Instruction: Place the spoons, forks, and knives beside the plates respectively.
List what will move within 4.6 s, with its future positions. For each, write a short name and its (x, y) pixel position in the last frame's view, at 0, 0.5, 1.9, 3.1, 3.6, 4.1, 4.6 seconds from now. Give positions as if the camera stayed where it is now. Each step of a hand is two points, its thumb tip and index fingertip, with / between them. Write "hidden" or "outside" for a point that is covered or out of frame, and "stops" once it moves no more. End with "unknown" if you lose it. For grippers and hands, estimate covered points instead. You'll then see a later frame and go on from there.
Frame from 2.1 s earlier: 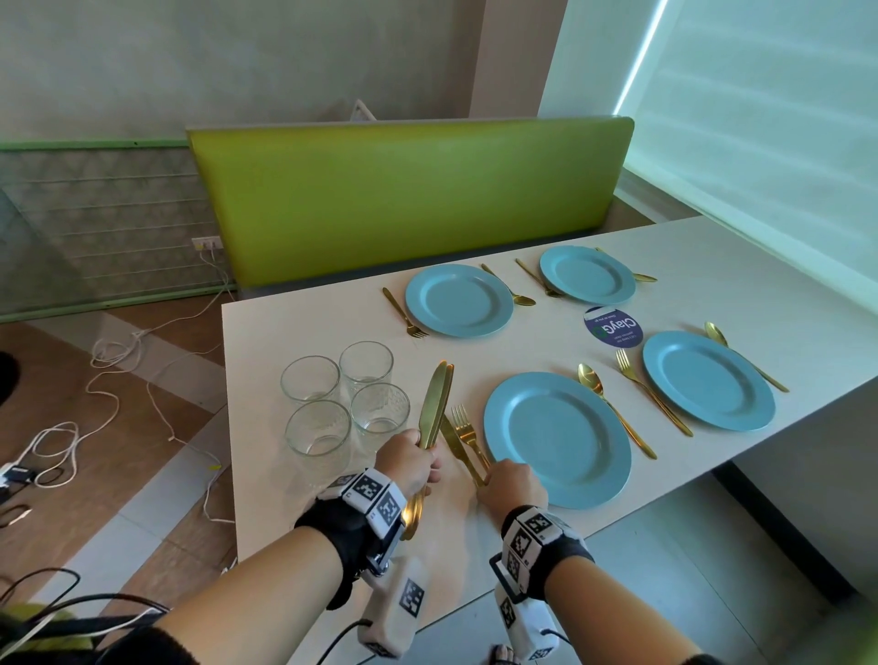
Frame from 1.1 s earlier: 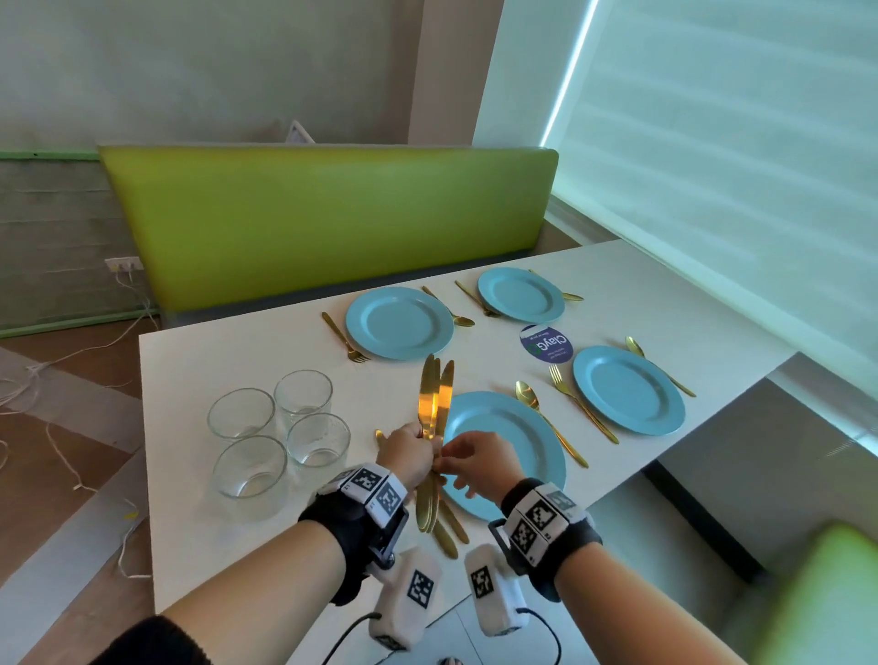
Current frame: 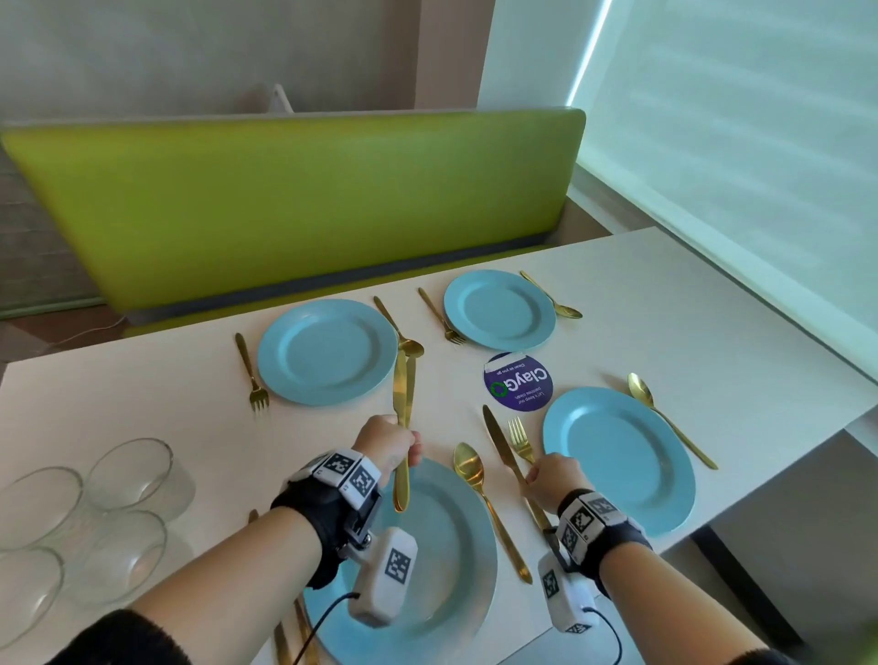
gold knife: (405, 429) (419, 430) (407, 341) (424, 311) (432, 329) stops
gold knife: (401, 429) (412, 430) (322, 363) (287, 352) (307, 354) (231, 399) (230, 389)
left hand: (402, 443)/(418, 437) (415, 440)/(430, 437) (333, 365)/(333, 356) (291, 353)/(293, 344) (304, 365)/(306, 355) (225, 381)/(225, 368) (122, 368)/(134, 356)
right hand: (533, 479)/(533, 484) (544, 484)/(542, 481) (413, 347)/(413, 348) (437, 313)/(438, 320) (325, 336)/(315, 329) (240, 391)/(239, 392) (219, 395)/(246, 390)

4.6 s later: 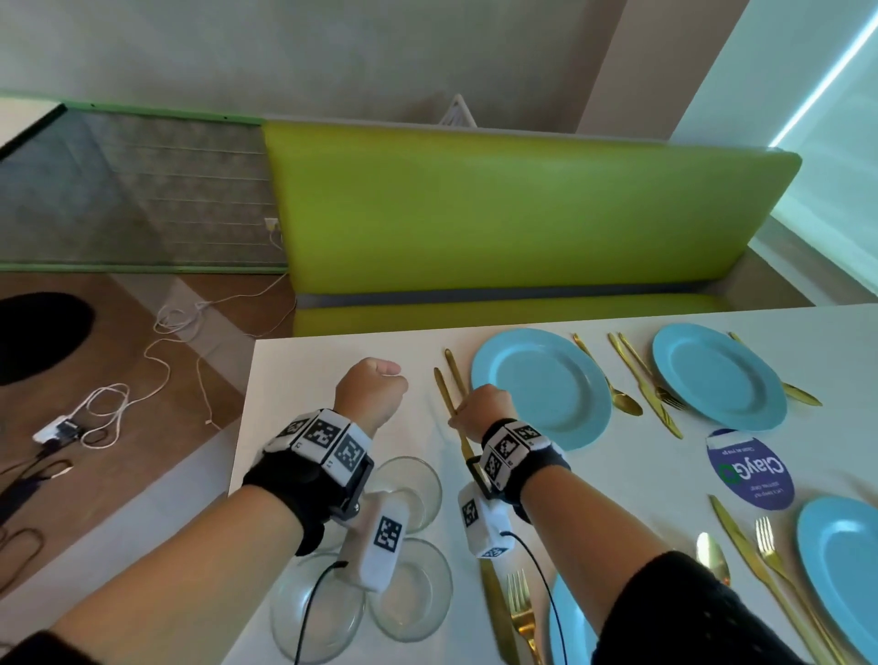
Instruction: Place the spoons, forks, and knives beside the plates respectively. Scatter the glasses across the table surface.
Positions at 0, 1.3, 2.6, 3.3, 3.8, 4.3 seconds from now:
clear drinking glass: (317, 609) (317, 609) (317, 609) (317, 613) (447, 609) (741, 479)
clear drinking glass: (409, 590) (409, 590) (409, 590) (411, 584) (567, 568) (861, 503)
left hand: (399, 382)/(401, 369) (408, 372)/(415, 362) outside/(277, 607) (361, 643)/(306, 560) (487, 662)/(435, 543) (769, 526)/(702, 444)
right hand: (447, 417)/(465, 415) (475, 394)/(481, 398) outside/(481, 574) (372, 627)/(429, 548) (525, 597)/(575, 548) (808, 509)/(860, 505)

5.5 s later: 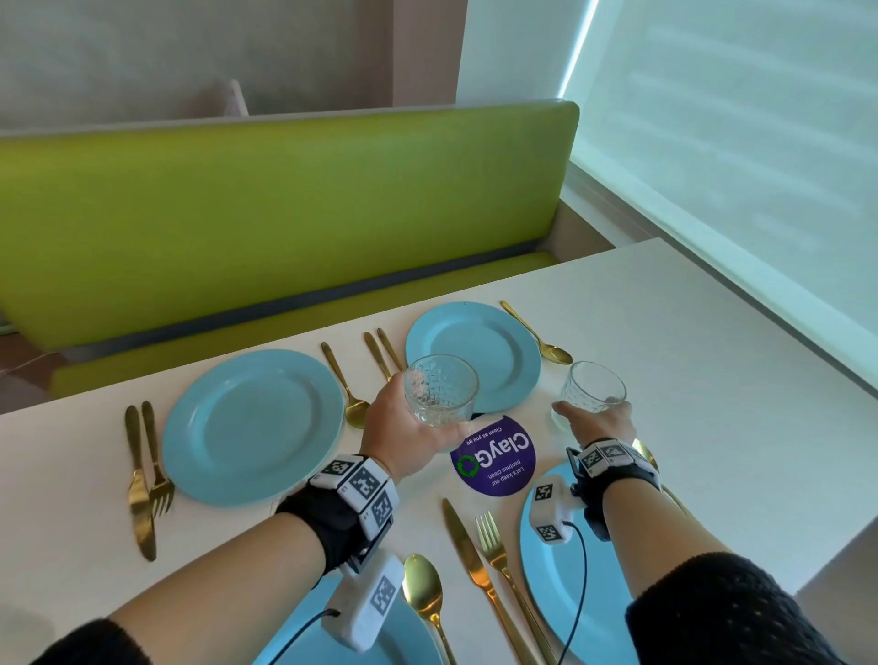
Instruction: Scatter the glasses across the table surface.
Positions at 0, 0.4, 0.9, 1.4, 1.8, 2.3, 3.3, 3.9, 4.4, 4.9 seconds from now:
clear drinking glass: (440, 394) (440, 389) (441, 391) (452, 400) (465, 434) (471, 443) stops
clear drinking glass: outside outside outside outside outside outside outside outside outside (41, 596)
left hand: (472, 427)/(433, 378) (472, 423)/(432, 374) (475, 424)/(435, 375) (482, 431)/(443, 383) (488, 471)/(456, 412) (491, 489)/(454, 423) outside outside outside outside
right hand: (558, 403)/(609, 408) (554, 404)/(606, 401) (559, 404)/(611, 404) (557, 417)/(609, 415) (575, 435)/(619, 416) (585, 452)/(638, 426) outside/(316, 660) outside/(63, 638) outside/(35, 601) (7, 649)/(116, 559)

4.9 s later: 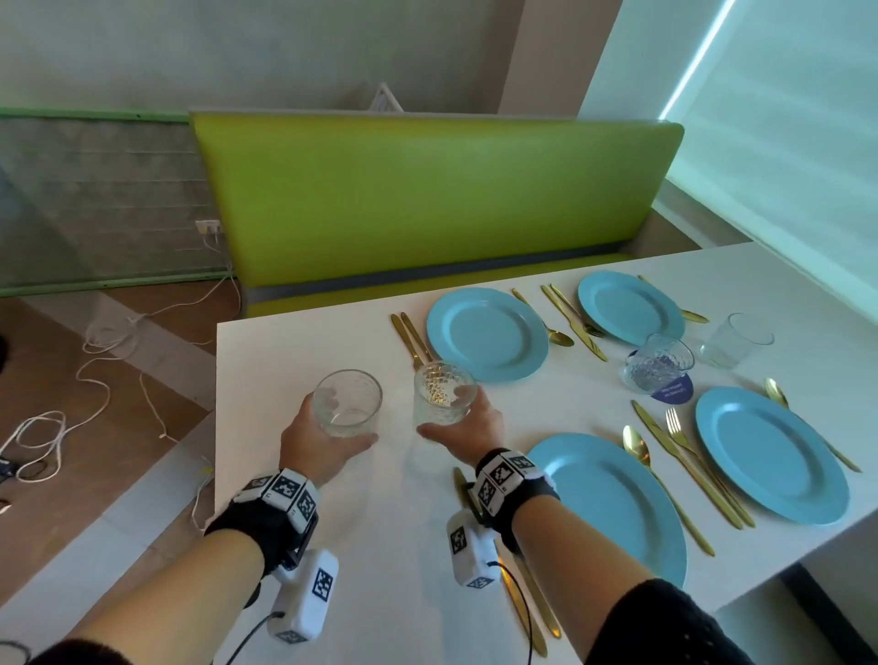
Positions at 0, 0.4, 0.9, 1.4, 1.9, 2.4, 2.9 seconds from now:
clear drinking glass: (347, 406) (446, 359) (500, 360) (507, 360) (505, 363) (505, 398) (503, 412)
clear drinking glass: (444, 396) (582, 371) (614, 376) (609, 377) stops
left hand: (378, 440)/(332, 395) (476, 389)/(436, 349) (527, 390)/(485, 348) (533, 389)/(489, 347) (528, 392)/(488, 351) (526, 431)/(491, 385) (522, 444)/(486, 399)
right hand: (422, 427)/(458, 392) (554, 389)/(596, 377) (589, 392)/(630, 385) (581, 395)/(617, 385) (582, 400)/(626, 386) (627, 425)/(660, 401) (634, 431)/(666, 411)

